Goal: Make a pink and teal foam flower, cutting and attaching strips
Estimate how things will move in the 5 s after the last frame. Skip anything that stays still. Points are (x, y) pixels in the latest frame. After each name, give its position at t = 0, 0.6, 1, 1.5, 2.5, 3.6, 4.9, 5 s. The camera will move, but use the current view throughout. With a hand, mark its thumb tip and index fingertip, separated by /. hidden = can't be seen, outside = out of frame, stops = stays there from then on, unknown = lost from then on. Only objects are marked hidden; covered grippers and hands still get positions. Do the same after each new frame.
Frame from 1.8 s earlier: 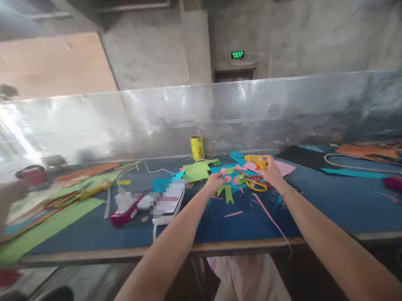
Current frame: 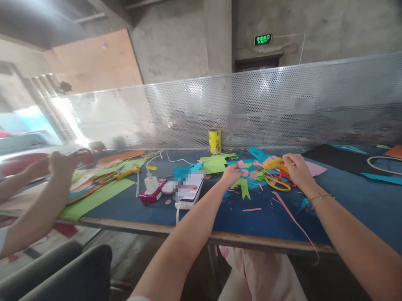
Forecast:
yellow hot glue gun: (277, 164) (276, 161) (275, 157) (265, 159) (271, 163) (278, 161) (283, 160) (283, 160)
pink and teal foam flower with green tails: (244, 173) (243, 173) (244, 173) (244, 173) (246, 173) (245, 173) (244, 165) (245, 168)
left hand: (243, 173)/(242, 170) (243, 173)/(242, 170) (243, 173)/(242, 170) (243, 173)/(243, 172) (246, 174)/(245, 172) (246, 175)/(243, 173) (240, 159)/(233, 169) (242, 162)/(234, 171)
right hand: (285, 159)/(280, 160) (287, 158)/(280, 159) (282, 164)/(280, 156) (272, 168)/(269, 159) (278, 161)/(272, 161) (287, 154)/(281, 158) (293, 153)/(289, 158) (292, 153)/(288, 158)

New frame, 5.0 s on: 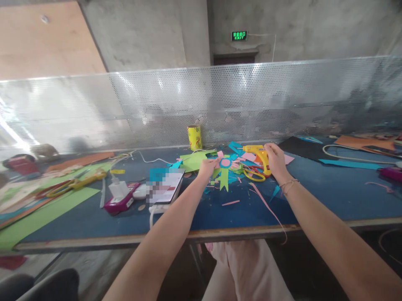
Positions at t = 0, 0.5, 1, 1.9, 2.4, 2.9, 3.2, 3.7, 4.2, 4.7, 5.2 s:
pink and teal foam flower with green tails: (225, 163) (231, 179) stops
small teal foam strip: hidden hidden hidden hidden (207, 190) (207, 190) (207, 190) (207, 190) (207, 190) (209, 188) (216, 170)
left hand: (222, 158)/(215, 168) (231, 174)/(220, 177) (230, 170)/(228, 171) (221, 162)/(220, 157) (209, 161)/(210, 153) (208, 157)/(212, 153) (216, 161)/(218, 159) (188, 149)/(197, 147) (213, 188)/(207, 182) (211, 193)/(212, 189) (216, 176)/(219, 174)

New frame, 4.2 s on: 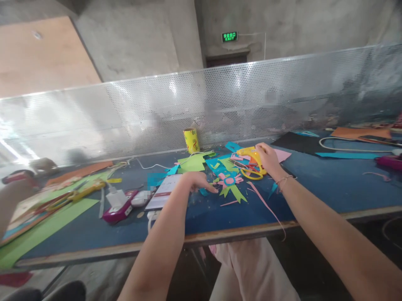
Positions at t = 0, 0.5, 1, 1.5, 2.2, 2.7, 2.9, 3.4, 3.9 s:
yellow hot glue gun: (252, 154) (253, 153) (250, 154) (249, 155) (245, 157) (245, 160) (245, 158) (248, 163) (260, 164)
small teal foam strip: (203, 191) (206, 190) (212, 171) (215, 164) stops
left hand: (211, 190)/(205, 184) (209, 195)/(210, 191) (213, 177)/(217, 175) (213, 170)/(218, 169) (215, 168)/(216, 166) stops
right hand: (257, 147)/(255, 152) (259, 144)/(256, 151) (259, 149)/(251, 151) (256, 152)/(251, 147) (250, 151)/(249, 154) (250, 150)/(246, 154) (253, 148)/(250, 151) (256, 149)/(251, 158) (269, 145)/(256, 161)

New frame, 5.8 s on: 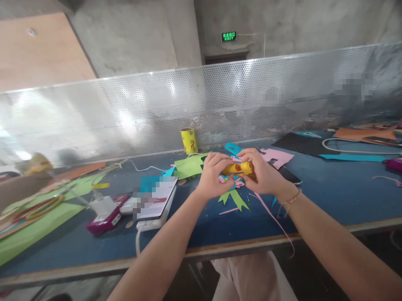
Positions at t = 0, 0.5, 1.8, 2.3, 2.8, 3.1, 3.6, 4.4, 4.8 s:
yellow hot glue gun: (239, 168) (240, 167) (315, 161) (341, 170) (349, 169) stops
left hand: (231, 176)/(236, 166) (230, 175)/(235, 167) (208, 173)/(207, 174) (212, 183)/(213, 186) (218, 186)/(214, 186) (215, 184)/(214, 184) (223, 172)/(220, 175) (230, 171)/(226, 173) (222, 172)/(220, 174)
right hand: (245, 177)/(242, 163) (244, 177)/(239, 161) (315, 159)/(314, 159) (342, 170)/(347, 166) unknown

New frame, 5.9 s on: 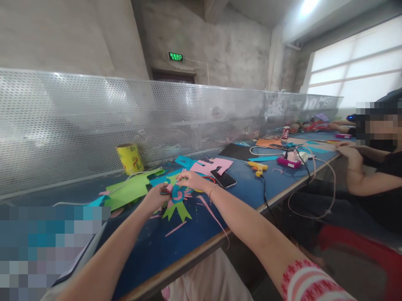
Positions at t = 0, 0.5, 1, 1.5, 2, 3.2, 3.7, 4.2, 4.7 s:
pink and teal foam flower with green tails: (177, 198) (179, 192) (177, 190) (176, 190) (178, 194) (178, 191) (180, 194) stops
small teal foam strip: (176, 192) (176, 187) (179, 180) (185, 181) hidden hidden hidden hidden hidden
left hand: (174, 197)/(171, 190) (173, 190)/(172, 188) (176, 190)/(175, 187) (176, 190)/(173, 188) (175, 196)/(176, 187) (176, 188)/(172, 183) stops
right hand: (176, 185)/(178, 185) (177, 184)/(179, 183) (183, 176)/(185, 175) (190, 171)/(187, 169) (182, 172)/(184, 172) (183, 171)/(180, 170) (182, 179)/(179, 175) (182, 178)/(177, 178) (179, 180)/(175, 183)

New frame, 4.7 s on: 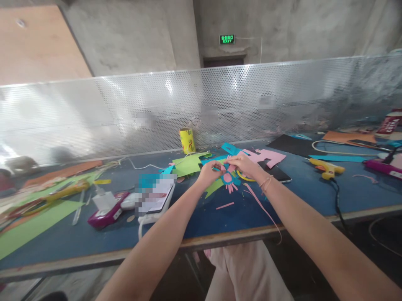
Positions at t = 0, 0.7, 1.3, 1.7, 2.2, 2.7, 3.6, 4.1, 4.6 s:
left hand: (226, 171)/(223, 171) (226, 172)/(221, 170) (224, 168)/(218, 166) (224, 169)/(222, 163) (224, 168)/(223, 164) (222, 167)/(220, 168) stops
right hand: (228, 163)/(224, 165) (227, 163)/(225, 166) (226, 168)/(224, 158) stops

